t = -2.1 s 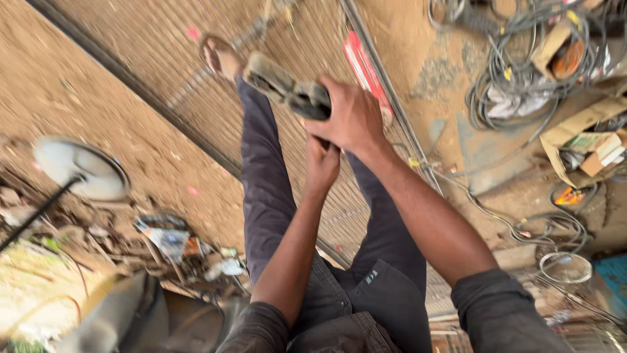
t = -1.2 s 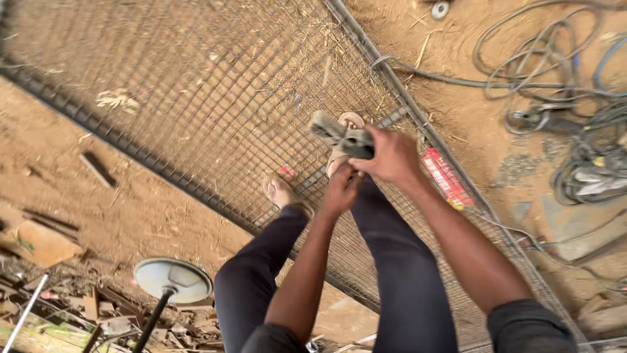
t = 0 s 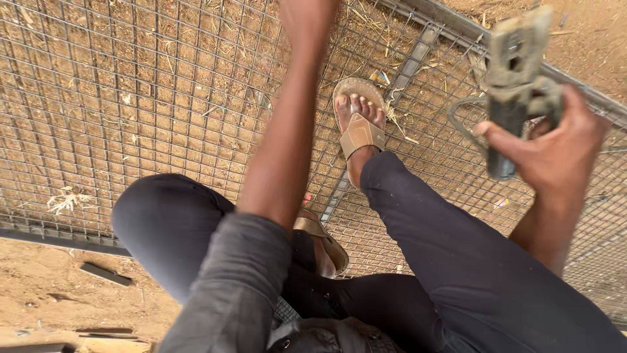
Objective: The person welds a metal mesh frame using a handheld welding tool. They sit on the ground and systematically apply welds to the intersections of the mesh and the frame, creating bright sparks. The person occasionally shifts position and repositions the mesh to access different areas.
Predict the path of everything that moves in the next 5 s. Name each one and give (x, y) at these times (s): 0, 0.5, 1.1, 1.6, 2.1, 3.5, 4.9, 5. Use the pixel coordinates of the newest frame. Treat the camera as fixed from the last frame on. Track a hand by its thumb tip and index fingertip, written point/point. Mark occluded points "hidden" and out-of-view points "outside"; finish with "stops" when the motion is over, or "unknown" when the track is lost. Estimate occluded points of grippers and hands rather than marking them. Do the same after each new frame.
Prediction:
welding electrode holder with rod: (517, 93) (427, 120) (403, 107) (420, 131) (408, 126) (398, 110) (393, 98) (393, 96)
left hand: (340, 13)/(324, 20) (349, 23)/(321, 31) (342, 31)/(324, 42) (346, 23)/(323, 30) (344, 22)/(323, 28) (338, 35)/(331, 44) stops
right hand: (488, 126)/(529, 103) (420, 151)/(444, 124) (403, 141)/(429, 97) (413, 165)/(437, 128) (407, 161)/(429, 127) (400, 145)/(420, 106) (389, 130)/(409, 104) (391, 130)/(409, 104)

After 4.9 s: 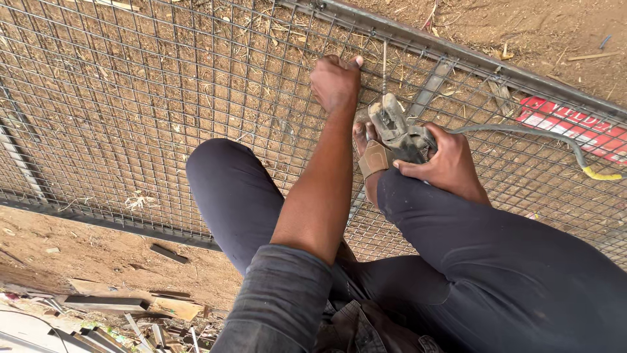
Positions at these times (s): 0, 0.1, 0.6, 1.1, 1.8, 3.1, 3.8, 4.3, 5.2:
welding electrode holder with rod: (404, 132) (403, 131) (400, 133) (399, 132) (400, 129) (398, 126) (396, 139) (393, 140) (402, 139)

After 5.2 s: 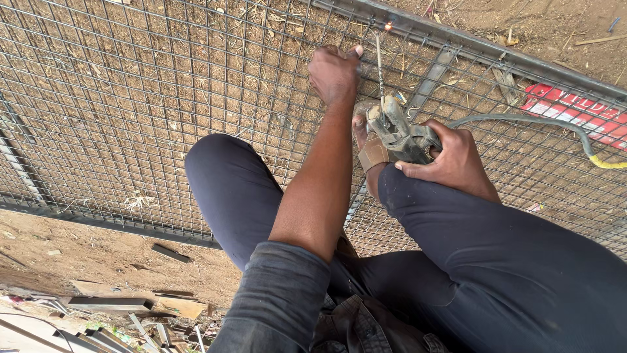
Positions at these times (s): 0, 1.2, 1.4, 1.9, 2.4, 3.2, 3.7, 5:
welding electrode holder with rod: (404, 131) (393, 142) (378, 133) (328, 113) (341, 102) (357, 110) (362, 105) (341, 85)
left hand: (356, 53)/(345, 65) (309, 81)/(258, 76) (321, 98)/(268, 92) (326, 113)/(274, 93) (316, 114)/(277, 92) (226, 73)/(215, 62) (237, 70)/(205, 57) (205, 46)/(151, 53)
right hand: (400, 167)/(419, 130) (390, 175)/(410, 139) (378, 166)/(401, 129) (348, 135)/(363, 105) (353, 134)/(368, 96) (374, 139)/(382, 100) (370, 136)/(382, 94) (354, 112)/(360, 77)

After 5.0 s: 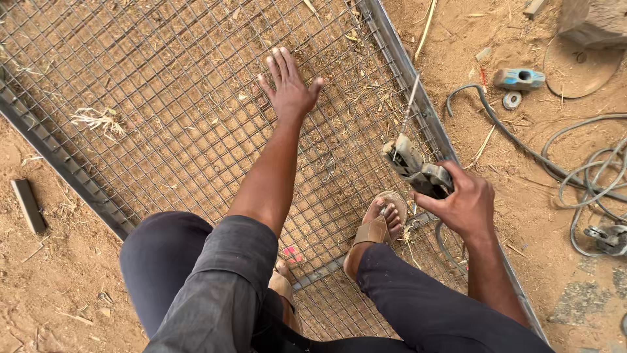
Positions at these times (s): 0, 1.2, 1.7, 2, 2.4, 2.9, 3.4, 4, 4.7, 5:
welding electrode holder with rod: (418, 170) (397, 149) (417, 203) (426, 223) (423, 196) (510, 236) hidden hidden hidden hidden
right hand: (416, 192)/(434, 174) (400, 174)/(415, 152) (414, 226)/(434, 202) (417, 245)/(438, 221) (417, 221)/(440, 194) (509, 278)/(542, 224) unknown

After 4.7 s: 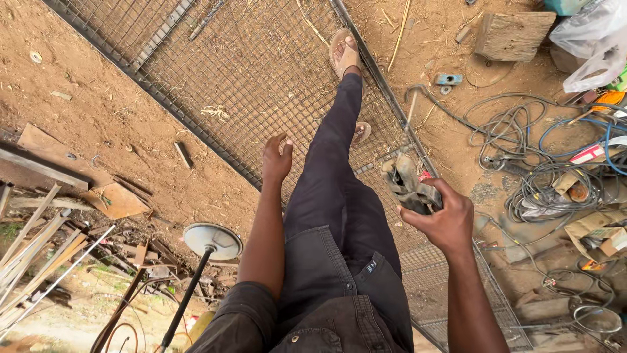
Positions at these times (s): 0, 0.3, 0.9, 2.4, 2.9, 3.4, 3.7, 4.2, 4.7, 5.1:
welding electrode holder with rod: (411, 186) (406, 175) (393, 185) (439, 5) (382, 91) (378, 85) (378, 96) (399, 92) (412, 87) (409, 85)
left hand: (290, 143)/(284, 135) (291, 143)/(285, 134) (276, 155)/(271, 147) (372, 129)/(360, 119) (411, 120)/(379, 110) (419, 98)/(377, 100) (422, 102)/(384, 104) (436, 108)/(412, 101) (439, 115)/(422, 96) (431, 117)/(416, 96)
right hand: (401, 209)/(421, 186) (400, 199)/(419, 176) (387, 207)/(406, 185) (441, 39)/(454, 1) (396, 104)/(398, 78) (383, 99)/(388, 75) (389, 107)/(389, 84) (408, 105)/(400, 81) (427, 101)/(431, 77) (423, 103)/(431, 77)

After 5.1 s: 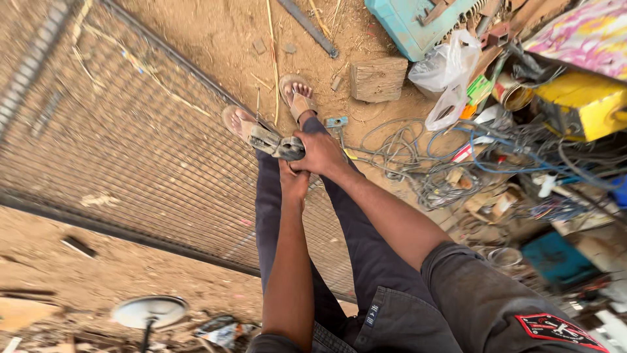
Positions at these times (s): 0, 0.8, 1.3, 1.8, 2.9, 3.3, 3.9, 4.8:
welding electrode holder with rod: (277, 144) (266, 162) (268, 170) (274, 183) (363, 277) (367, 308) (365, 308) (302, 312)
left hand: (309, 167)/(291, 147) (295, 186)/(278, 163) (299, 192)/(280, 170) (306, 201)/(289, 183) outside unknown
right hand: (292, 166)/(294, 135) (282, 190)/(286, 159) (282, 202)/(286, 167) (284, 214)/(287, 177) (349, 298)/(371, 263) (352, 329)/(356, 292) (353, 324)/(360, 302) (288, 336)/(318, 302)

